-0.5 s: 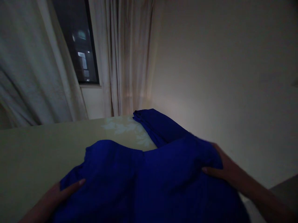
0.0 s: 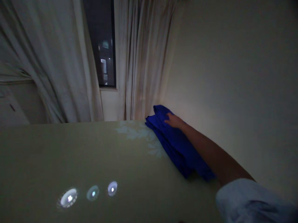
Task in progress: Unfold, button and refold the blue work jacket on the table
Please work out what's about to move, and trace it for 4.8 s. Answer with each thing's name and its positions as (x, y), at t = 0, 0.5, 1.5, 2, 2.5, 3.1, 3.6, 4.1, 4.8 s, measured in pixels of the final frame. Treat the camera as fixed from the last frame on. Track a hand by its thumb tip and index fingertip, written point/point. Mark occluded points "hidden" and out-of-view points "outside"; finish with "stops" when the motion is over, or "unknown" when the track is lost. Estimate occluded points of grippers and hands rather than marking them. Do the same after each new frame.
blue work jacket with green stripes: hidden hidden hidden hidden (97, 172) (124, 198) (129, 136) (125, 189) (126, 184)
folded blue work trousers: (177, 144) (180, 142) (82, 155) (39, 154) (42, 159) stops
right hand: (168, 118)/(169, 114) (205, 144)/(203, 143) (114, 146)/(121, 141) (140, 162)/(138, 150) (180, 149)/(169, 155) (170, 149)/(170, 142) (173, 137)/(169, 134) (184, 156)/(180, 154) (143, 169)/(143, 154)

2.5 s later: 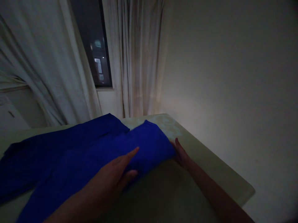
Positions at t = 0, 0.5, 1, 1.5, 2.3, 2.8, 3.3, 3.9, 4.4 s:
blue work jacket with green stripes: (100, 162) (126, 182) (126, 130) (126, 174) (127, 171) (131, 165) (124, 163) (133, 159) (128, 164)
left hand: (125, 160)/(129, 147) (101, 165)/(99, 166) (91, 131)/(90, 130) (102, 199)/(102, 197) (121, 190)/(124, 188) (140, 142)/(141, 134) (101, 125)/(91, 119) (147, 110)/(145, 102) (121, 165)/(125, 162)
right hand: (173, 138)/(164, 144) (164, 139)/(164, 133) (167, 129)/(163, 126) (176, 144)/(173, 142) (141, 158)/(141, 145) (152, 135)/(146, 137) (148, 139)/(147, 141) (147, 141)/(146, 143) (147, 141)/(146, 142)

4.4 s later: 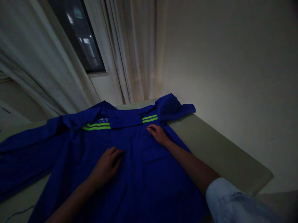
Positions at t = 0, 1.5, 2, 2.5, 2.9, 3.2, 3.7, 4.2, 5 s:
blue work jacket with green stripes: (128, 155) (121, 160) (122, 160) (122, 161) (121, 163) (123, 162) (124, 160) (121, 159) (121, 159)
left hand: (120, 156)/(125, 153) (125, 150)/(128, 150) (126, 149)/(129, 149) (125, 150)/(130, 149) (129, 153)/(130, 153) (134, 159)/(131, 164) (134, 170)/(128, 176) (134, 164)/(129, 175) (132, 168)/(129, 172)
right hand: (148, 129)/(146, 130) (130, 150)/(130, 151) (130, 151)/(129, 151) (130, 150)/(132, 150) (130, 163)/(128, 162) (134, 185)/(135, 178) (134, 185)/(135, 180) (133, 178)/(134, 177) (132, 177)/(133, 177)

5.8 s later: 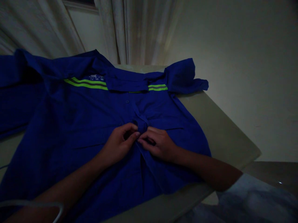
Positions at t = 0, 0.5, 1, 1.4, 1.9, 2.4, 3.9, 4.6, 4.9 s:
left hand: (141, 133)/(139, 136) (142, 133)/(139, 135) (141, 132)/(138, 135) (141, 132)/(139, 135) (140, 131)/(139, 133) (138, 132)/(138, 131) (138, 150)/(146, 143) (131, 130)/(135, 124) (133, 147)/(136, 146)
right hand: (140, 141)/(140, 142) (140, 142)/(142, 141) (139, 144)/(140, 142) (140, 144)/(139, 143) (139, 143)/(140, 144) (140, 142)/(141, 143) (142, 143)/(136, 139) (138, 172)/(136, 147) (142, 153)/(142, 143)

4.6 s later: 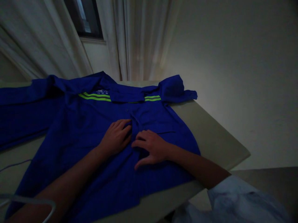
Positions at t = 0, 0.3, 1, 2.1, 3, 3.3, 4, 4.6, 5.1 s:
left hand: (129, 133)/(132, 129) (130, 147)/(133, 148) (132, 150)/(136, 149) (128, 151)/(134, 148) (130, 151)/(133, 151) (131, 151)/(133, 152) (131, 149)/(134, 145) (131, 150)/(133, 152) (133, 154)/(137, 152)
right hand: (134, 169)/(133, 147) (138, 153)/(138, 144) (141, 148)/(138, 146) (137, 149)/(138, 148) stops

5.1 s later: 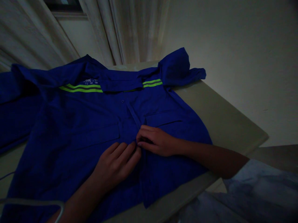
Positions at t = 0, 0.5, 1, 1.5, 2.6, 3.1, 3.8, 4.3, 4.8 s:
left hand: (134, 152)/(139, 148) (133, 150)/(138, 150) (135, 158)/(140, 157) (136, 147)/(134, 147) (126, 120)/(128, 120) (125, 121)/(128, 121) (125, 121)/(127, 123) (125, 122)/(129, 123) (126, 121)/(128, 125)
right hand: (138, 145)/(139, 146) (138, 143)/(135, 144) (138, 146)/(137, 146) (138, 141)/(138, 137) (133, 118)/(131, 118) (135, 118)/(131, 120) (136, 116)/(133, 120) stops

